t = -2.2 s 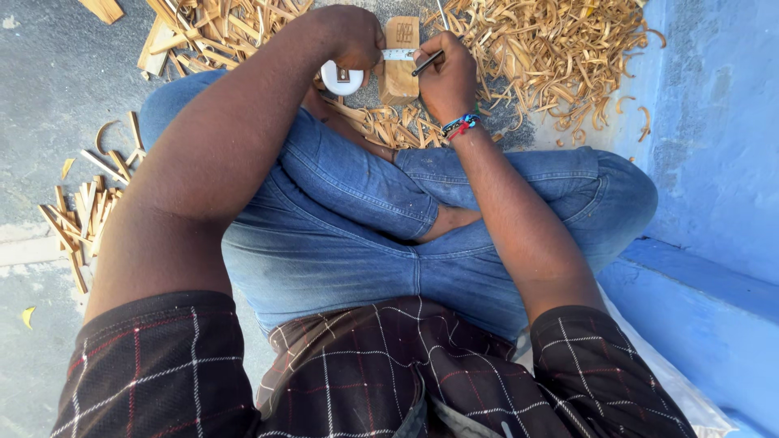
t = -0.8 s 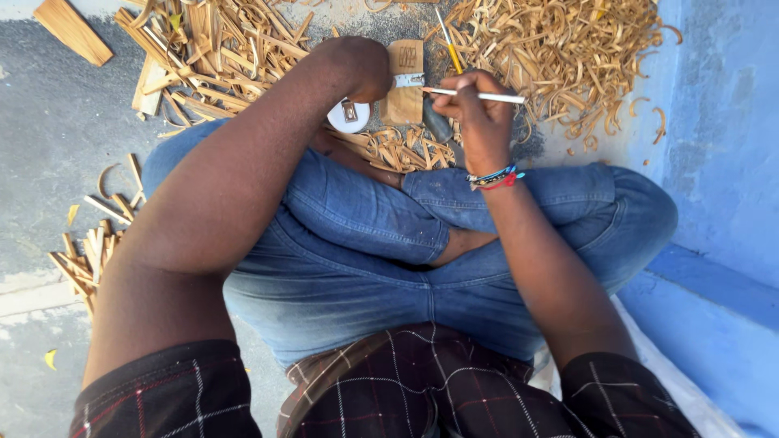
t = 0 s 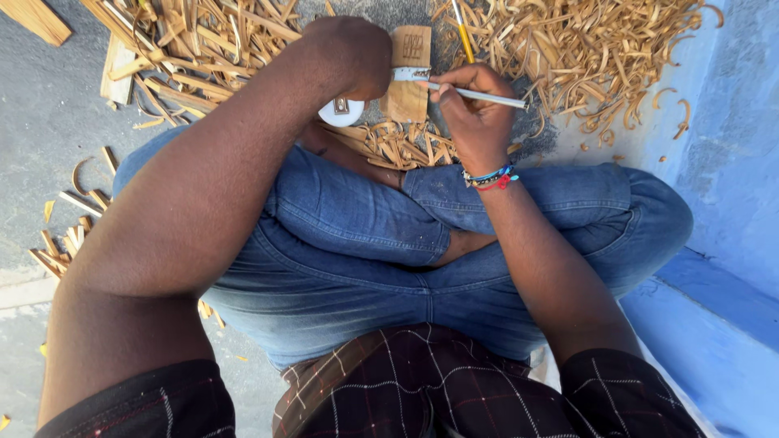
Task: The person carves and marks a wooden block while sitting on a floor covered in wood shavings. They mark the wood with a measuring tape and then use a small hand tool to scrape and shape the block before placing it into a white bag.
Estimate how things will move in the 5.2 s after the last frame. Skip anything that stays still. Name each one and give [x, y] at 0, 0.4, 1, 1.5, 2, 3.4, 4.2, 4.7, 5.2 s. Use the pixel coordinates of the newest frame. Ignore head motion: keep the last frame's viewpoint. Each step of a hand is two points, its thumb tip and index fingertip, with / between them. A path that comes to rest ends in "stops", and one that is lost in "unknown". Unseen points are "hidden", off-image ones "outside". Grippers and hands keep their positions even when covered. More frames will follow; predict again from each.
white pencil: [472, 94] [470, 94] [467, 94] [468, 90] [469, 91] [480, 92] [526, 55] [531, 44] [483, 48]
left hand: [366, 88]/[363, 75] [366, 87]/[365, 72] [364, 87]/[364, 74] [365, 86]/[364, 72] [365, 90]/[360, 74] [371, 80]/[369, 69] [363, 20]/[367, 11] outside outside
right hand: [444, 85]/[442, 83] [443, 86]/[440, 83] [435, 88]/[436, 85] [438, 86]/[436, 82] [436, 85]/[437, 83] [452, 79]/[450, 77] [500, 76]/[513, 68] [510, 78]/[530, 62] [493, 70]/[488, 65]

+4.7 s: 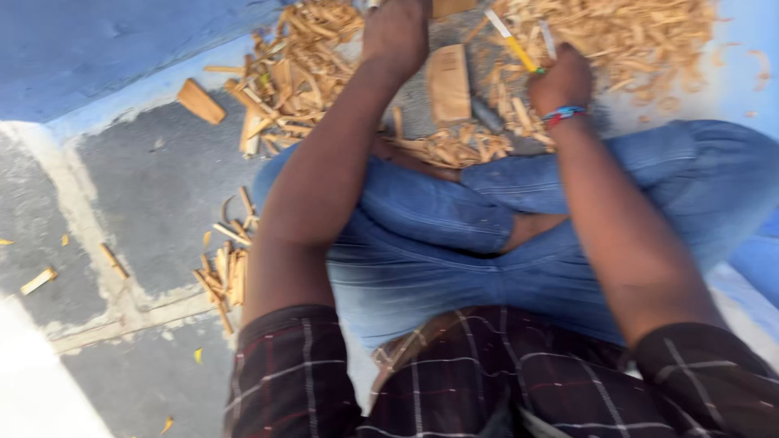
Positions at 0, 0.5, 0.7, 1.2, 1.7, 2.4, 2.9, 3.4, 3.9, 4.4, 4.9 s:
white pencil: [548, 40] [503, 55] [502, 43] [543, 20] [520, 14] [497, 30] [499, 35] [491, 33] [487, 34] stops
thin wood sliver: hidden hidden hidden hidden [502, 44] [465, 62] [464, 65] stops
left hand: [416, 23]/[423, 12] [418, 27]/[426, 21] [419, 32]/[426, 27] [472, 38]/[482, 16] [496, 43]/[502, 36] [461, 56]/[458, 54] [454, 59]/[452, 56] [446, 66]/[432, 69] [448, 68]/[434, 69] [450, 65]/[440, 71] [448, 70]/[437, 65]
right hand: [536, 73]/[552, 55] [516, 69]/[511, 67] [509, 66]/[515, 62] [527, 42]/[530, 40] [505, 51]/[505, 49] [474, 59]/[472, 58] [478, 69]/[480, 63] stops

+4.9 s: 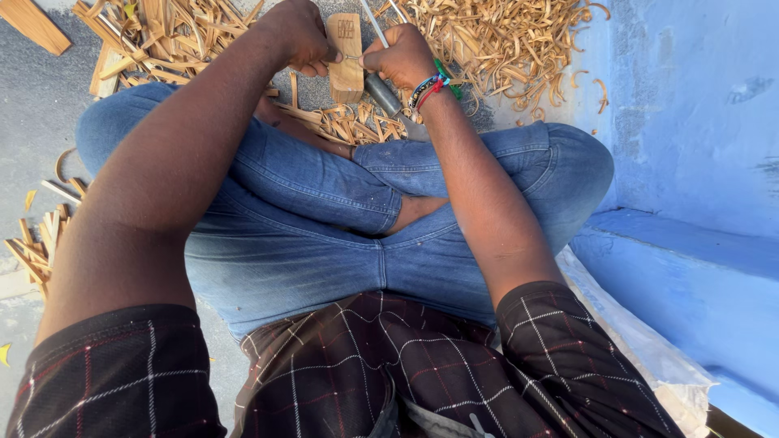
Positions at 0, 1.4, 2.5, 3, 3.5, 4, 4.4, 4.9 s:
white pencil: [375, 24] outside hidden hidden hidden hidden hidden hidden
white bag with striped handles: [639, 347] [630, 280] [568, 316] [509, 319] [516, 321] [504, 319] [497, 313] [497, 322]
left hand: [337, 54]/[327, 47] [493, 175]/[498, 180] [488, 324]/[498, 314] [500, 329]/[505, 310] [499, 317]/[503, 296] [495, 327]/[501, 307] [496, 316]/[502, 295] [488, 311]/[497, 291]
right hand: [364, 61]/[369, 59] [719, 341]/[670, 328] [528, 327]/[524, 313] [475, 290]/[478, 272] [481, 342]/[469, 311] [481, 325]/[486, 265] [477, 325]/[483, 273] [490, 328]/[491, 286]

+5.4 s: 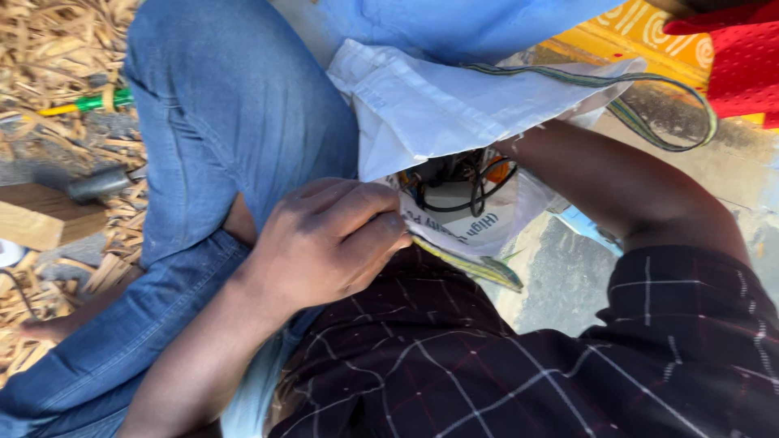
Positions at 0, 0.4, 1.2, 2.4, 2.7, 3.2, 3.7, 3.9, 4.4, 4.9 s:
white pencil: hidden hidden hidden [197, 337] [239, 297] [241, 330] stops
yellow and green screwdriver: [61, 109] [61, 109] [61, 109] [61, 109] [61, 109] [61, 109] [116, 82] [97, 69] [70, 91] outside
white bag with striped handles: [463, 146] [493, 128] [549, 140] [491, 211] stops
small metal screw: hidden hidden hidden [400, 152] [91, 242] [59, 216] [76, 213] [78, 194] [9, 201] [12, 163]
left hand: [412, 241]/[391, 228] [447, 199]/[443, 187] [482, 206]/[467, 171] [189, 235]/[182, 231] [238, 235]/[210, 231] [45, 253]/[33, 239] [90, 225]/[76, 220] [96, 210]/[78, 198] [31, 216]/[24, 213] [35, 185]/[28, 172]
right hand: [466, 185]/[440, 153] [411, 214]/[387, 185] [487, 216]/[475, 200] [406, 200]/[400, 169] [93, 230]/[95, 208] [61, 192]/[77, 192] [152, 83]/[120, 58] [141, 57]/[122, 45] [107, 101]/[65, 65] [27, 97]/[32, 97]

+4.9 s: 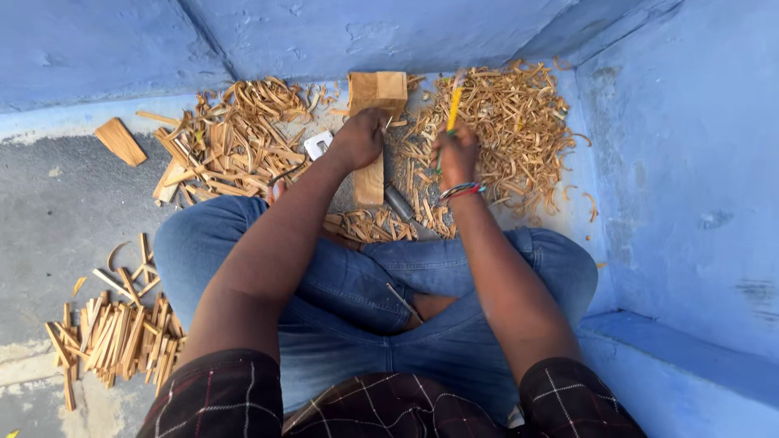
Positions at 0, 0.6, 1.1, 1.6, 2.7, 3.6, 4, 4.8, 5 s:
large wooden block: [377, 94] [377, 94] [380, 90] [395, 105] [362, 177] [374, 173] stops
yellow and green screwdriver: [454, 108] [425, 95] [411, 80] [445, 80] [372, 143] [408, 170] [426, 170] [407, 149] [406, 138]
small metal screw: [388, 122] [376, 113] [356, 87] [363, 79] [341, 130] [357, 124] [358, 132] [366, 158] [372, 156]
left hand: [379, 132]/[381, 127] [371, 123]/[367, 114] [354, 97]/[351, 96] [359, 101]/[355, 100] [338, 145]/[320, 129] [355, 125]/[360, 113] [356, 134]/[353, 124] [362, 161]/[363, 154] [369, 159]/[369, 142]
right hand: [440, 130]/[439, 131] [410, 123]/[417, 123] [397, 103]/[412, 103] [424, 99]/[438, 115] [381, 166]/[393, 163] [436, 210]/[434, 181] [462, 200]/[456, 177] [439, 150]/[430, 136] [437, 134]/[430, 117]

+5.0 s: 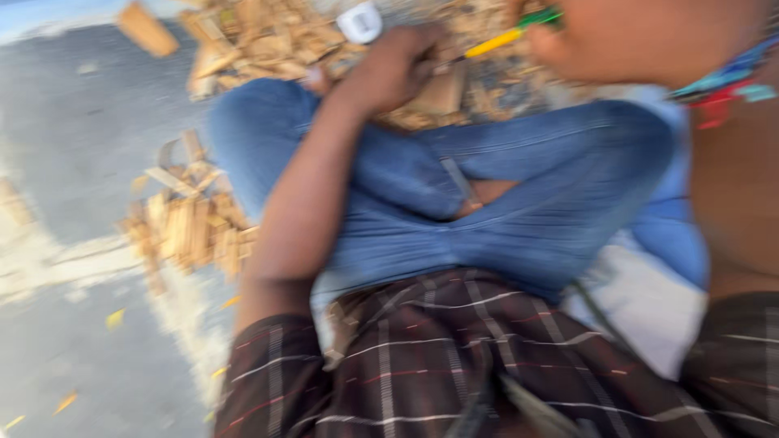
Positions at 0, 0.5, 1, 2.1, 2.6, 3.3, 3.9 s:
white tape measure: [359, 22] [359, 22] [359, 22] [359, 22] [359, 22] [359, 22] [397, 15]
large wooden block: [438, 90] [438, 90] [438, 90] [438, 90] [438, 90] [454, 76] [442, 72]
yellow and green screwdriver: [495, 43] [495, 41] [476, 41] [503, 34] [515, 27] [513, 32] outside
left hand: [437, 70]/[439, 48] [448, 72]/[445, 60] [444, 71]/[446, 60] [450, 73]/[460, 65] [451, 69]/[456, 59] [448, 87]/[466, 57] [393, 15]/[389, 5]
right hand: [540, 36]/[529, 13] [532, 36]/[517, 28] [504, 20]/[502, 8] outside [518, 21]/outside [523, 30]/outside outside

